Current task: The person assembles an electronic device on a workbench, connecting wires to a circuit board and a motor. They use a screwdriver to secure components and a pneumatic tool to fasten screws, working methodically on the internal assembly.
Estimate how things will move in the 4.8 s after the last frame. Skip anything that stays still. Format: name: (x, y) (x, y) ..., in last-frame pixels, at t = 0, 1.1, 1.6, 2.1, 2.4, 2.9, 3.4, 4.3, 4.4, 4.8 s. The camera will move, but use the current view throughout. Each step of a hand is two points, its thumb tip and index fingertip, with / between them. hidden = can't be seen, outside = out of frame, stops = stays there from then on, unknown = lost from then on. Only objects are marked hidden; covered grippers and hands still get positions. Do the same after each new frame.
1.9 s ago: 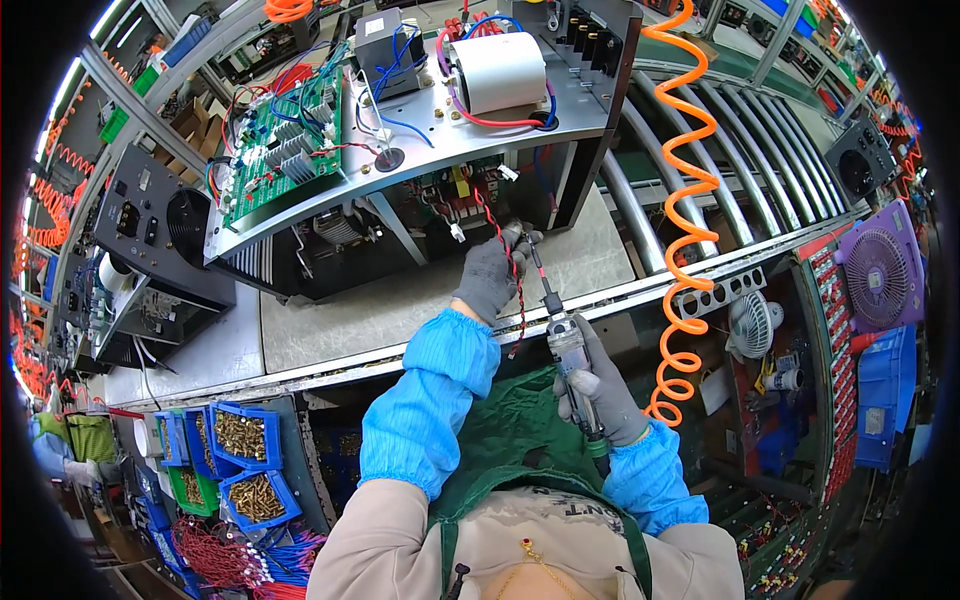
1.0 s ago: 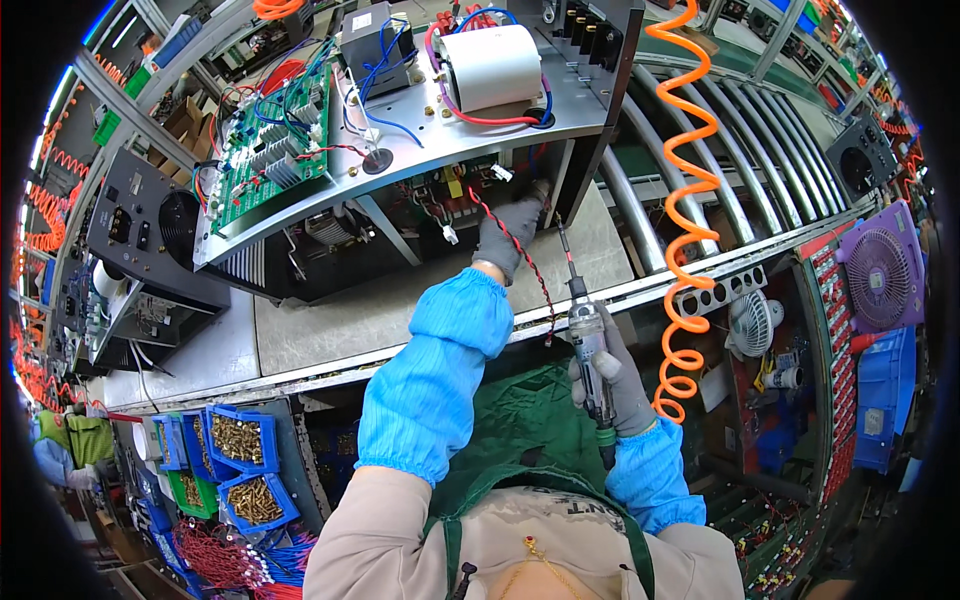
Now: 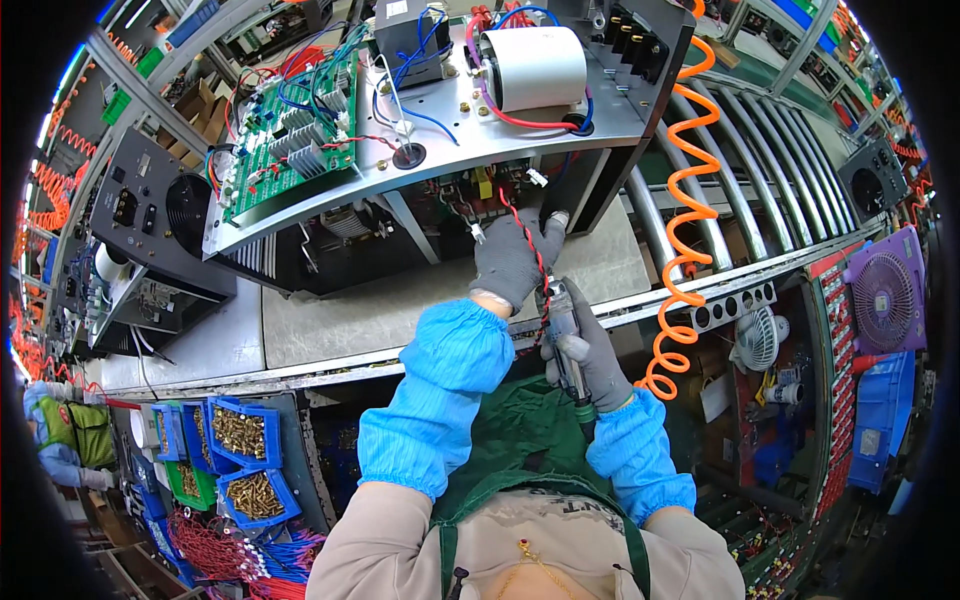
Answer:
pneumatic screwdriver: (566, 333) (561, 321) (548, 323) (592, 348) (711, 373) hidden hidden (708, 349) stops
orange coiled air hose: (687, 210) (677, 208) (677, 208) (709, 213) (853, 222) (753, 146) (755, 100) stops
red and black twisted wire: (537, 258) (537, 258) (537, 258) (537, 258) (537, 258) (537, 258) (600, 254) (441, 265) (453, 255) (444, 258)
left hand: (561, 215)/(538, 214) (538, 185)/(539, 189) (544, 192)/(540, 195) (524, 228)/(523, 234) (493, 255)/(495, 272) (421, 299)/(434, 289) (215, 427)/(205, 417) (188, 334)/(169, 304) (272, 278)/(263, 242) (405, 156)/(426, 136)
right hand: (562, 341)/(567, 283) (575, 332)/(565, 285) (547, 333)/(555, 284) (594, 402)/(606, 325) (711, 386)/(706, 367) (710, 316)/(708, 309) (612, 283)/(598, 267) (440, 184)/(436, 197) (450, 189)/(448, 201) (447, 190)/(442, 200)

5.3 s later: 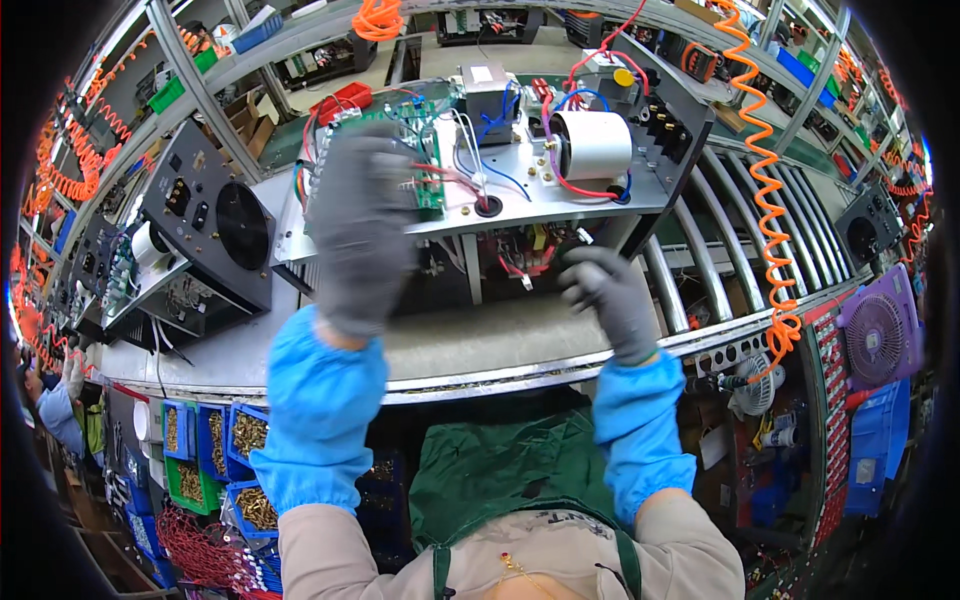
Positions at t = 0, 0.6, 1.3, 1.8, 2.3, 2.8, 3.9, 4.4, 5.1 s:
orange coiled air hose: (765, 180) (828, 127) (806, 38) (837, 63) (796, 27) outside stops
device chassis with red and blue wiring: (487, 187) (487, 206) (551, 193) (696, 158) (777, 182) (817, 133) stops
beige pallet board: (480, 333) (480, 333) (505, 124) (615, 84) (681, 97) (653, 20) stops
device chassis with green circuit board: (180, 247) (180, 247) (180, 247) (180, 247) (180, 247) (186, 247) (334, 197) (427, 218) (455, 204)
gray pallet board: (218, 345) (218, 345) (218, 345) (218, 345) (218, 345) (253, 302) (377, 126) (398, 148) (384, 114)
small board with red components: hidden hidden outside outside outside outside (605, 1) outside (506, 65)
left hand: (380, 168)/(381, 144) (259, 190)/(288, 181) (350, 278)/(368, 277) (604, 229)/(548, 213) (675, 203)/(660, 204) (177, 239)/(172, 244) (467, 225)/(458, 229) (405, 292)/(422, 295) (464, 262)/(491, 263)
right hand: (587, 262)/(576, 250) (809, 168)/(825, 152) (884, 219)/(875, 189) (899, 254)/(891, 227) (865, 288)/(854, 269) (719, 215)/(706, 217) (602, 8)/(603, 2) (549, 15)/outside (502, 122)/(478, 109)

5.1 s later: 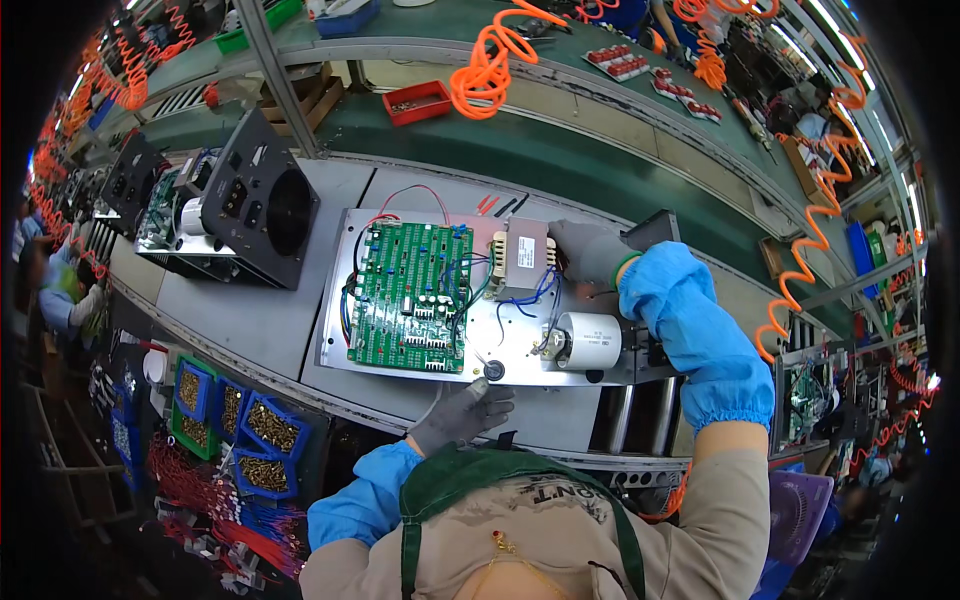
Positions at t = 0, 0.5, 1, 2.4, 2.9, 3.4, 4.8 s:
orange coiled air hose: (821, 225) (821, 225) (821, 225) (821, 225) (821, 225) (821, 225) (798, 276)
device chassis with green circuit board: (495, 300) (500, 309) (489, 321) (495, 326) (541, 335) stops
gray pallet board: (465, 217) (482, 215) (521, 224) stops
small board with red components: (596, 249) (561, 287) stops
left hand: (483, 384)/(502, 381) (495, 384)/(501, 369) (485, 398)/(491, 384) (191, 378)/(189, 379) (168, 369)/(164, 366) (223, 252)/(226, 237) (675, 305)/(674, 303)
right hand: (565, 266)/(551, 237) (607, 287)/(597, 276) (633, 237)/(627, 224) (682, 314)/(692, 310) (548, 494)/(554, 485) (601, 492)/(611, 484) (680, 429)/(695, 415)

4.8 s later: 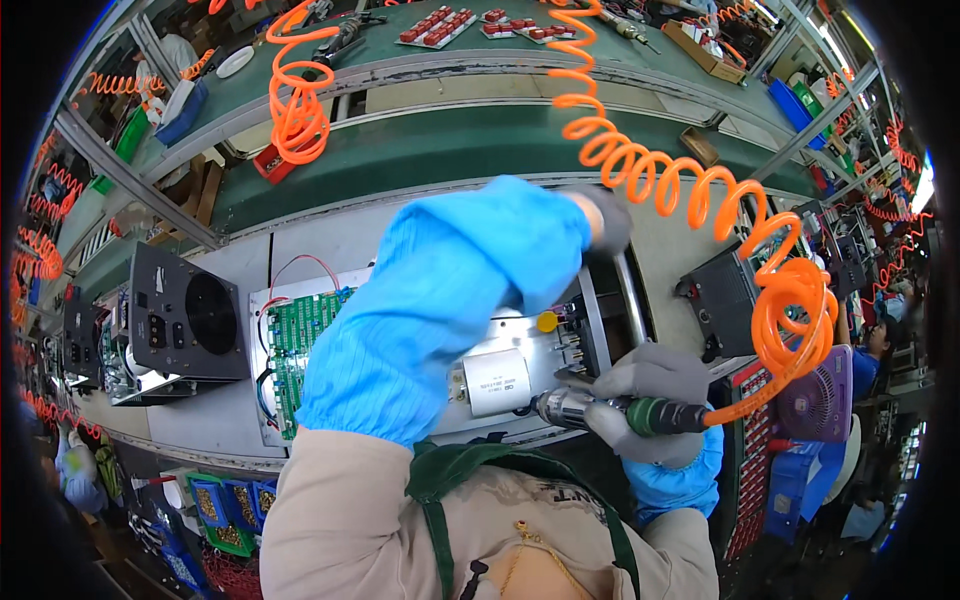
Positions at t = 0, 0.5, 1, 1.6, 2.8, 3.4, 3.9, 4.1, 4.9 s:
pneumatic screwdriver: (594, 409) (622, 402) (623, 384) (617, 358) (713, 315) (707, 302) (709, 278) (719, 270) (712, 279)
orange coiled air hose: (690, 187) (759, 230) (725, 193) (667, 127) (697, 189) (705, 171) (682, 160) (695, 150) (689, 162)
left hand: (589, 255)/(591, 251) (600, 274)/(600, 269) (567, 307)/(563, 291) (430, 321)/(447, 313) (466, 332)/(485, 330) (470, 326)/(493, 329) (482, 325)/(493, 330) (474, 310)/(494, 324) (483, 314)/(494, 321)
right hand: (607, 412)/(618, 393) (632, 398)/(653, 377) (582, 390)/(609, 335) (574, 380)/(585, 333) (743, 314)/(745, 237) (746, 298)/(749, 218) (746, 272)/(740, 198) (758, 264)/(754, 193) (750, 273)/(744, 201)

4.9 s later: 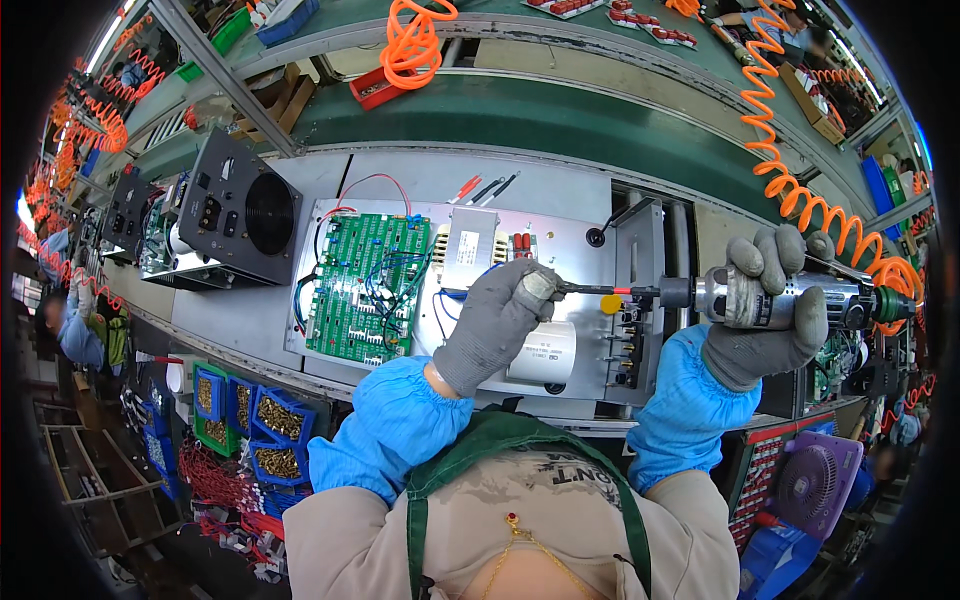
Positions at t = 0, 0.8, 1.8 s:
pneumatic screwdriver: (780, 300) (778, 267) (655, 182)
orange coiled air hose: (780, 183) (783, 175) (713, 56)
left hand: (548, 274)/(555, 287) (529, 224)/(524, 211) (531, 249)/(524, 242)
right hand: (817, 305)/(825, 233) (798, 272)/(813, 212) (594, 202)/(603, 145)

